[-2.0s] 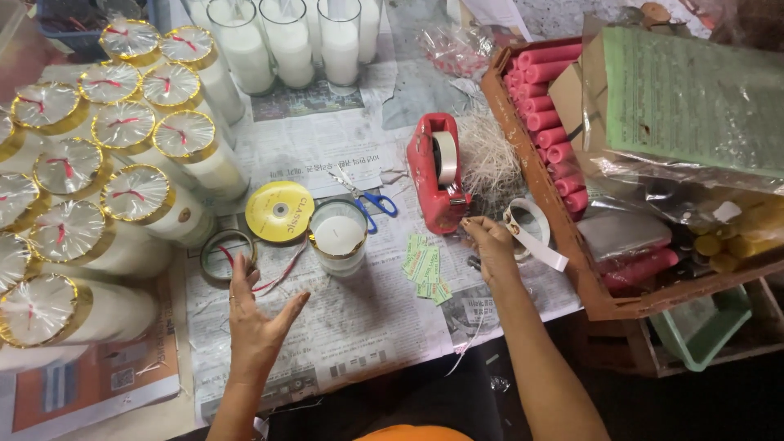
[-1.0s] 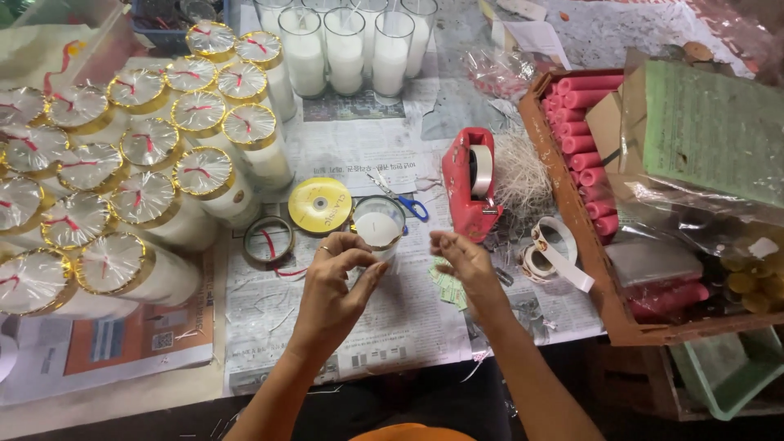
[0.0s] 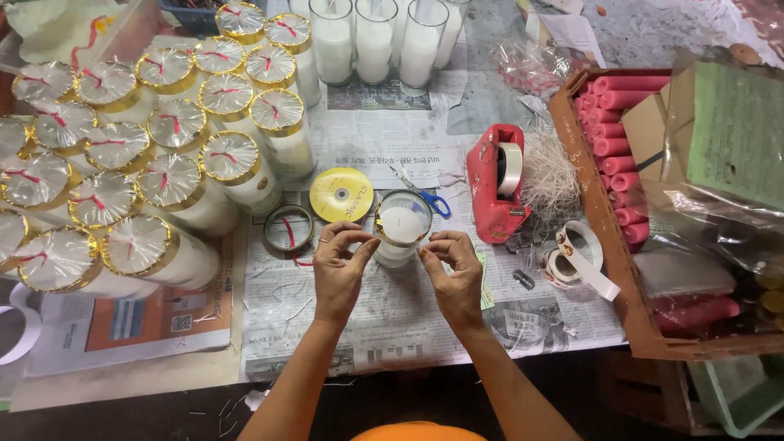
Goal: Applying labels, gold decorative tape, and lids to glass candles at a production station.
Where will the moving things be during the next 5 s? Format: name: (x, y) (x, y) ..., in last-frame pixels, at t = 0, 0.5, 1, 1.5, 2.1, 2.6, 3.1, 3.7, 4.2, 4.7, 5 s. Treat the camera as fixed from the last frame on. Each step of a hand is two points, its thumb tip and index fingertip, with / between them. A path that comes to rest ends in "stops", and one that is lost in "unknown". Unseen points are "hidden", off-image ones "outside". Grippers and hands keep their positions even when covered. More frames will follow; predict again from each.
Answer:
left hand: (378, 239)/(373, 239) (380, 226)/(375, 224) (400, 245)/(402, 236) (399, 243)/(397, 238) (420, 238)/(413, 240) (422, 255)/(414, 233) (412, 259)/(374, 188) (370, 254)/(372, 241) (414, 265)/(406, 274) (387, 250)/(381, 252) (387, 246)/(380, 248)
right hand: (421, 249)/(424, 248) (428, 238)/(434, 232) (409, 250)/(406, 237) (410, 244)/(416, 242) (546, 202)/(545, 198) (532, 199)/(537, 209) (497, 244)/(498, 242) (437, 247)/(435, 267) (493, 250)/(442, 244) (426, 253)/(430, 252) (427, 250)/(430, 250)

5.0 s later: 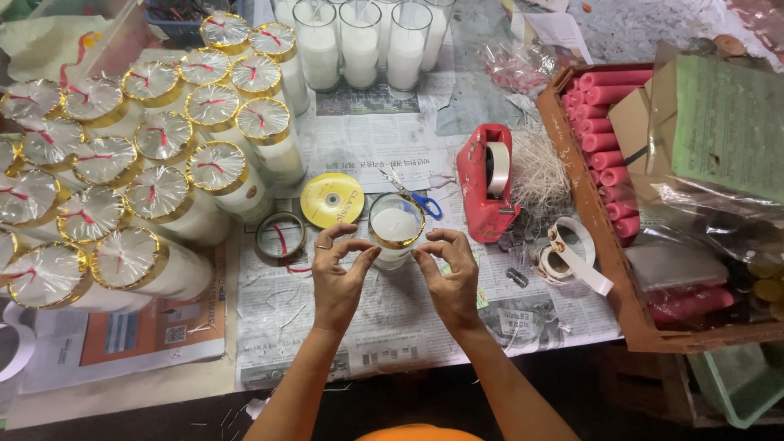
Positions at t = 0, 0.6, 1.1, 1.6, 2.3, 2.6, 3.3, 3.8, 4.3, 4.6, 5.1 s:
left hand: (376, 248)/(370, 251) (372, 232)/(367, 231) (387, 243)/(386, 241) (398, 243)/(392, 250) (362, 243)/(358, 227) (355, 252)/(351, 233) (413, 267)/(345, 206) (390, 265)/(383, 270) (377, 265)/(370, 269) (369, 245)/(363, 245) (372, 234)/(367, 231)
right hand: (416, 251)/(419, 251) (421, 237)/(427, 231) (402, 242)/(399, 236) (404, 244)/(405, 246) (511, 191)/(510, 197) (509, 237)/(507, 238) (462, 243)/(457, 260) (441, 234)/(430, 238) (413, 266)/(409, 263) (407, 255)/(412, 254) (405, 246)/(410, 245)

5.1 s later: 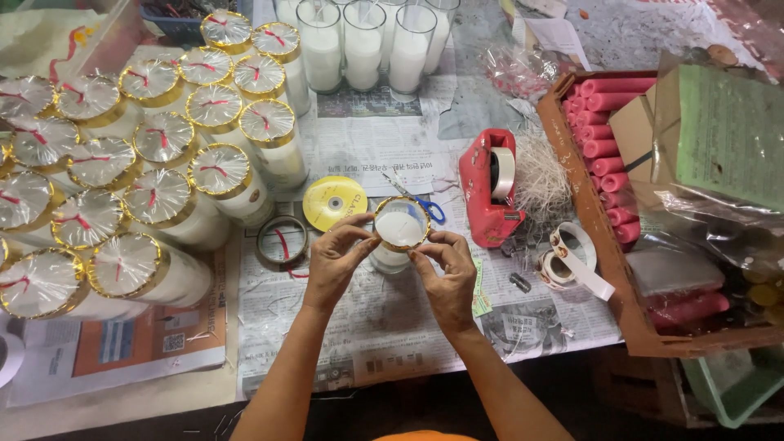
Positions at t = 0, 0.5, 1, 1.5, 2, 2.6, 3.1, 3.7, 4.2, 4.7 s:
white glass candle with gold rim: (398, 234) (401, 231) (403, 230) (395, 226) (403, 232) (409, 230) (416, 232) (416, 232) (411, 231) (409, 225)
left hand: (381, 239)/(376, 237) (377, 244)/(371, 245) (401, 245)/(396, 251) (418, 241)/(411, 243) (384, 256)/(373, 227) (428, 262)/(375, 196) (428, 265)/(421, 270) (396, 253)/(391, 255) (397, 245)/(392, 244) (403, 254)/(406, 252)
right hand: (414, 252)/(419, 250) (426, 256)/(425, 255) (405, 248)/(412, 252) (513, 199)/(515, 203) (515, 240)/(514, 242) (492, 238)/(482, 249) (454, 247)/(444, 258) (432, 257)/(436, 254) (429, 246)/(435, 242) (424, 254)/(422, 252)

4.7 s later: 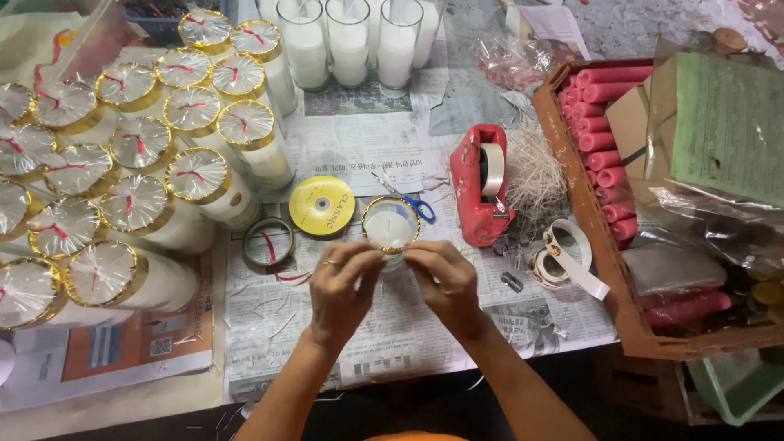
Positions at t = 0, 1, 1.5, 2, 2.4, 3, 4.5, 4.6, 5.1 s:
clear plastic wrapping bag: hidden hidden hidden (658, 279) (686, 323) (444, 298) (349, 324) (351, 316) (367, 308)
left hand: (383, 258)/(384, 257) (360, 275)/(360, 243) (306, 280)/(316, 269) (399, 264)/(348, 197) (393, 266)/(328, 227) (335, 293)/(344, 265) (336, 341)/(309, 307) (339, 319)/(337, 303) (358, 359)/(334, 366)
right hand: (404, 258)/(400, 257) (439, 222)/(426, 197) (658, 259)/(667, 269) (649, 257)/(668, 260) (718, 289)/(704, 277) (443, 264)/(439, 288) (386, 313)/(392, 322) (370, 314)/(380, 327) (407, 295)/(390, 287)

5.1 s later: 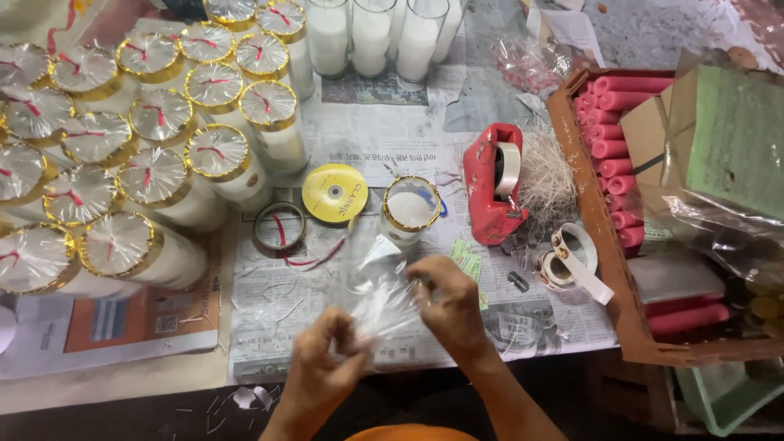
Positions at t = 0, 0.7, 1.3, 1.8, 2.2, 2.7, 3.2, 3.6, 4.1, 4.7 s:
white glass candle with gold rim: (408, 213) (408, 213) (408, 213) (421, 218) (431, 227) (406, 232) (400, 224) (398, 225) (388, 224) (398, 224)
clear plastic wrapping bag: (382, 294) (394, 309) (381, 296) (363, 243) (400, 255) (388, 264) (396, 262) (397, 228) (400, 202) (428, 202)
left hand: (371, 344)/(348, 349) (415, 346)/(425, 354) (340, 296)/(356, 292) (341, 278)/(339, 227) (401, 263)/(395, 231) (382, 252)/(395, 209) (366, 234)/(367, 229) (363, 187)/(363, 183) (372, 183)/(363, 143) (468, 233)/(413, 207)
right hand: (422, 284)/(407, 275) (391, 284)/(398, 283) (406, 298)/(407, 290) (417, 223)/(439, 173) (455, 243)/(486, 214) (389, 251)/(415, 199) (412, 223)/(418, 232) (437, 191)/(436, 187) (479, 168)/(484, 138) (486, 162)/(488, 152)

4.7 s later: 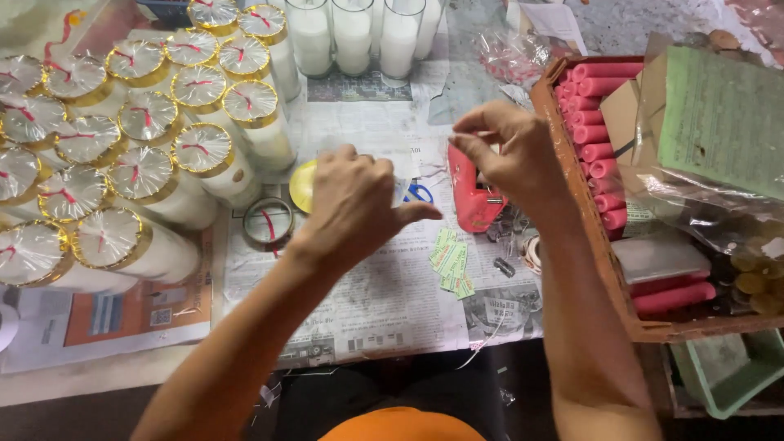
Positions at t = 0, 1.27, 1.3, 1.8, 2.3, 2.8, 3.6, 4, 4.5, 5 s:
white glass candle with gold rim: (374, 208) (362, 230) (364, 233) (374, 242) (374, 242) (380, 239) (379, 240) (384, 240) (384, 240) (384, 233)
clear plastic wrapping bag: (402, 186) (332, 228) (334, 233) (347, 246) (347, 240) (363, 240) (364, 241) (369, 241) (371, 242) (372, 235)
left hand: (437, 212)/(385, 190) (251, 204)/(272, 214) (252, 217)/(272, 224) (297, 293)/(285, 263) (271, 228)/(259, 235) (350, 236)/(342, 239) (341, 234)/(334, 236) (342, 227)/(356, 232) (352, 268)/(354, 228) (354, 266)/(354, 221)
right hand: (451, 143)/(453, 133) (441, 217)/(442, 217) (440, 218)/(443, 218) (441, 228)/(443, 226) (447, 227)/(450, 227) (424, 245)/(429, 211) (420, 232)/(426, 231) (435, 222)/(438, 226) (498, 192)/(501, 192) (493, 217)/(496, 220)

